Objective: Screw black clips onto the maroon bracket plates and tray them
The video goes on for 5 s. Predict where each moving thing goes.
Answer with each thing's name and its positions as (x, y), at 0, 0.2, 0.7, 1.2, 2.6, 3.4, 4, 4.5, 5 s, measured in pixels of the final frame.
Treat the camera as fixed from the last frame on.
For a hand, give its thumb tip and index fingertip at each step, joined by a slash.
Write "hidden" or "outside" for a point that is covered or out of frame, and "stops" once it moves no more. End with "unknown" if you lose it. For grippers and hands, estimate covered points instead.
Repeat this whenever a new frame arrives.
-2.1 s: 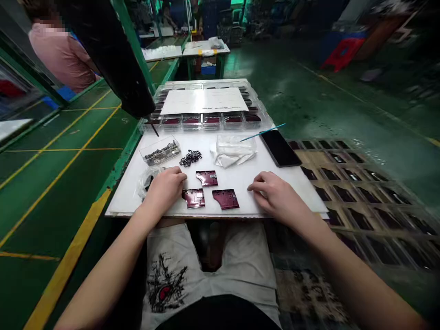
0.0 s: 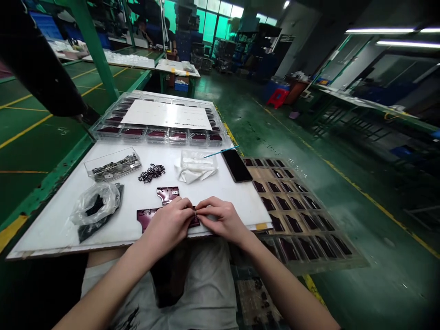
black electric screwdriver: (38, 69) (38, 69) (38, 69) hidden (74, 232) (120, 181) (126, 177) (123, 174) hidden
left hand: (190, 214)/(193, 219) (191, 215)/(194, 216) (70, 220)/(79, 216) (94, 205)/(100, 207) (158, 243)/(160, 243) (152, 217)/(155, 216) (154, 217)/(156, 219) (153, 217)/(156, 220) (117, 204)/(124, 203)
right hand: (199, 215)/(194, 216) (200, 216)/(193, 216) (194, 184)/(188, 176) unknown

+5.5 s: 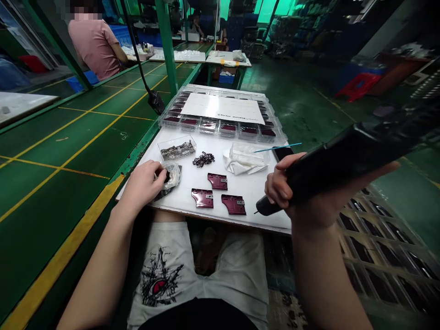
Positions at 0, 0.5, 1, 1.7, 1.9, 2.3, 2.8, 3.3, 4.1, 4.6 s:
black electric screwdriver: (337, 163) (348, 179) (346, 187) (343, 182) (326, 166) (311, 163) (298, 164) (287, 161) (322, 155) (307, 154)
left hand: (165, 171)/(163, 176) (247, 226)/(245, 223) (249, 228)/(251, 223) (249, 217)/(249, 208) (241, 206)/(239, 204) (240, 203)/(239, 206) (238, 201)/(240, 207) (237, 202)/(238, 208) (166, 179)/(166, 180) (167, 173)/(163, 176)

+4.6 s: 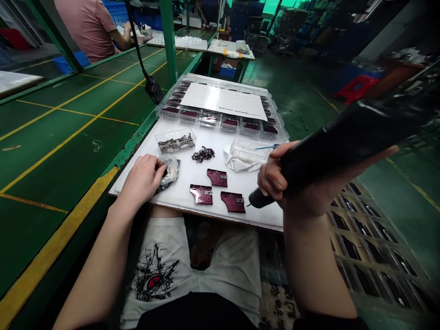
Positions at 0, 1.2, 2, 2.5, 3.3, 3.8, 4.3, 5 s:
black electric screwdriver: (330, 151) (348, 166) (281, 121) (266, 127) (264, 135) (255, 135) outside outside
maroon bracket plate: (234, 202) (234, 202) (234, 202) (234, 202) (234, 202) (234, 202) (234, 202) (214, 197)
maroon bracket plate: (218, 178) (218, 178) (218, 178) (218, 178) (218, 178) (218, 178) (223, 175) (212, 194)
left hand: (164, 166)/(160, 170) (237, 215)/(243, 211) (222, 176)/(224, 176) (221, 175)/(225, 177) (221, 175)/(224, 179) (221, 176)/(224, 178) (219, 172)/(219, 168) (202, 190)/(205, 184)

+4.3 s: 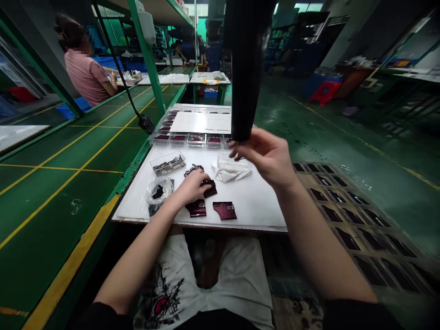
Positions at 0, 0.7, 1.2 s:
black electric screwdriver: (249, 64) (92, 69) (92, 69)
maroon bracket plate: (225, 210) (207, 209) (198, 210)
maroon bracket plate: (209, 188) (201, 206) (196, 207)
left hand: (209, 186)/(209, 183) (196, 204)/(198, 199) (187, 204)/(194, 199)
right hand: (236, 154)/(232, 140) (208, 212)/(208, 202) (200, 214)/(199, 199)

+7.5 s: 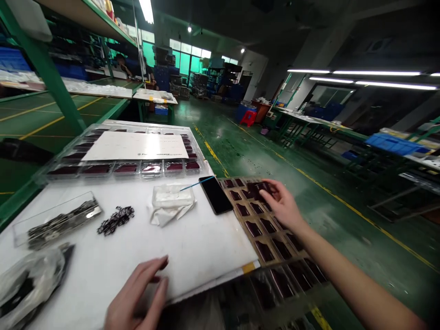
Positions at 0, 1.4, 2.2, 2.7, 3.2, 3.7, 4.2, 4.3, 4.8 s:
maroon bracket plate: hidden (109, 276) (147, 247) (147, 247) (146, 247) stops
thin blue brush: (197, 183) (197, 183) (194, 185) (191, 212) (174, 247) (181, 252) (160, 257) (162, 255) (208, 236)
left hand: (171, 277)/(169, 253) (92, 303)/(111, 280) (142, 261)/(146, 249) (140, 263)/(148, 250) (140, 262)/(149, 248) (117, 317)/(119, 274) (119, 317)/(119, 279) (118, 318)/(119, 279) (119, 314)/(121, 277)
right hand: (259, 192)/(259, 182) (166, 291)/(158, 269) (198, 180)/(202, 183) (194, 213)/(193, 213) (179, 251)/(173, 255) (188, 245)/(189, 256) (163, 245)/(172, 259) (167, 242)/(176, 256) (213, 219)/(221, 232)

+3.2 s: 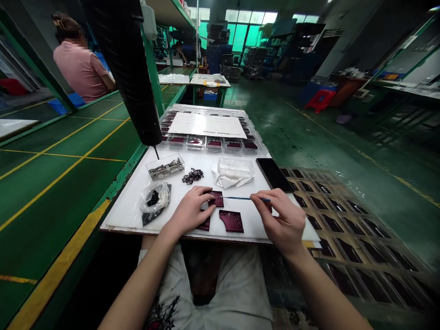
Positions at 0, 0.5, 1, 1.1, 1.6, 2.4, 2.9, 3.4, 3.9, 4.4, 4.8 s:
thin blue brush: (247, 198) (256, 202) (235, 202) (236, 202) (274, 201) (287, 194) (256, 158) stops
left hand: (215, 205)/(220, 199) (204, 229)/(204, 206) (205, 230)/(204, 209) (205, 230)/(204, 209) (206, 228)/(204, 208) (205, 228)/(204, 210) (198, 228)/(198, 209) (154, 173)/(158, 173) (166, 168)/(167, 171) (165, 166)/(171, 166) (168, 156)/(169, 155)
right hand: (254, 200)/(252, 199) (266, 196)/(267, 203) (241, 193)/(248, 204) (244, 192)/(251, 203) (284, 187)/(289, 200) (306, 187)/(301, 189) (270, 155)/(287, 147) (189, 181)/(185, 185) (189, 179)/(187, 183) (238, 190)/(239, 189) (256, 206)/(255, 200)

